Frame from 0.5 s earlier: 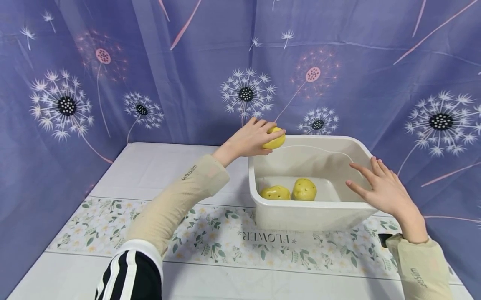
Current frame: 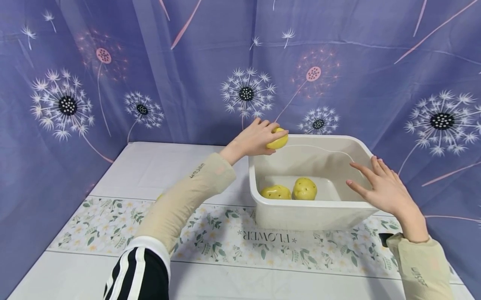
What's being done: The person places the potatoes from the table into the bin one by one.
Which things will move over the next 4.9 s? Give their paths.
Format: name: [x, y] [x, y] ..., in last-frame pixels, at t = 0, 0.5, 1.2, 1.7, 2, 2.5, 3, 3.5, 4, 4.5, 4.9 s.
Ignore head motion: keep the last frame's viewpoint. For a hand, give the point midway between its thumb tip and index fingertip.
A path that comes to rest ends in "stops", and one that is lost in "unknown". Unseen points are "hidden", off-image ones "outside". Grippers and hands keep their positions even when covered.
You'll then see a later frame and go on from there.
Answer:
yellow potato: [277, 138] [280, 140] [278, 144] [288, 178] stops
left hand: [285, 142] [287, 144] [285, 147] [279, 146] [279, 146] [276, 147] [273, 149] [265, 149] [260, 149] [254, 152] [250, 157]

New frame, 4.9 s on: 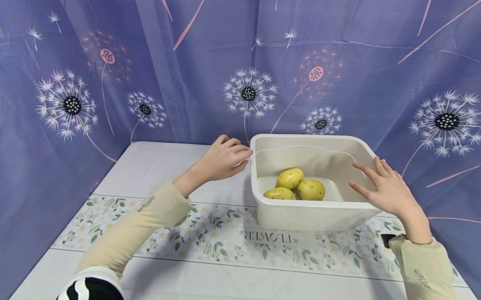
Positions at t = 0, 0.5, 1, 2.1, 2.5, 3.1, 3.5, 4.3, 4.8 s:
left hand: [252, 157] [243, 167] [231, 175] [212, 186] [203, 191] [194, 197] [190, 202] [185, 209] [184, 210]

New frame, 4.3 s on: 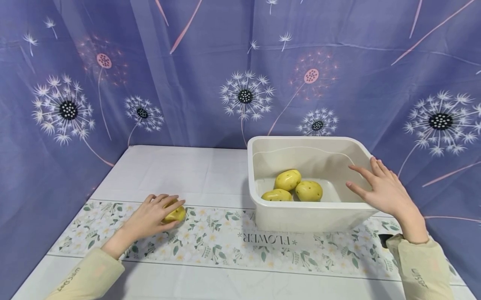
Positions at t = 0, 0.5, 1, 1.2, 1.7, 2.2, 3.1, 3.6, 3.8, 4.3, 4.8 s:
yellow potato: [174, 214] [174, 213] [174, 213] [174, 213] [175, 212] [177, 211] [181, 209] [186, 209] [189, 208] [194, 205] [203, 201]
left hand: [183, 212] [182, 213] [182, 215] [182, 215] [182, 215] [184, 214] [189, 212] [194, 212] [196, 211] [202, 211] [211, 207]

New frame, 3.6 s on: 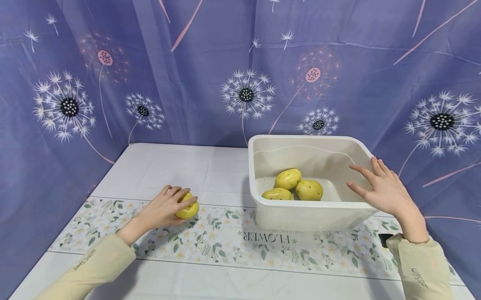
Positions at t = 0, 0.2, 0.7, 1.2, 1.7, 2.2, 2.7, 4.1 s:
yellow potato: [186, 207] [190, 206] [195, 203] [204, 199] [209, 193] [215, 185] [219, 175] [238, 158]
left hand: [195, 210] [197, 210] [203, 209] [212, 205] [216, 200] [221, 191] [225, 181] [244, 164]

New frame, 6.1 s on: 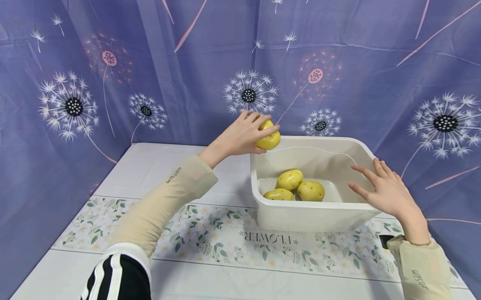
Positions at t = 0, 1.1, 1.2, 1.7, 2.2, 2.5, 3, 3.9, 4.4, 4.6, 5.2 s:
yellow potato: [268, 136] [277, 136] [278, 137] [280, 140] [279, 142] [280, 143] [280, 145] [266, 185] stops
left hand: [274, 141] [284, 141] [284, 142] [286, 144] [287, 145] [287, 145] [287, 148] [283, 146] [281, 146] [279, 147] [273, 149]

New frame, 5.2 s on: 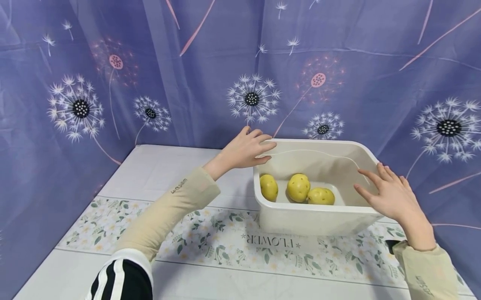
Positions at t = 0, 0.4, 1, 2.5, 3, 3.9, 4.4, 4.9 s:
left hand: [276, 151] [271, 153] [264, 158] [246, 176] [239, 181] [223, 188] [218, 191] [215, 190]
right hand: [359, 178] [361, 176] [362, 175] [357, 179] [349, 182] [334, 187] [326, 188] [313, 189]

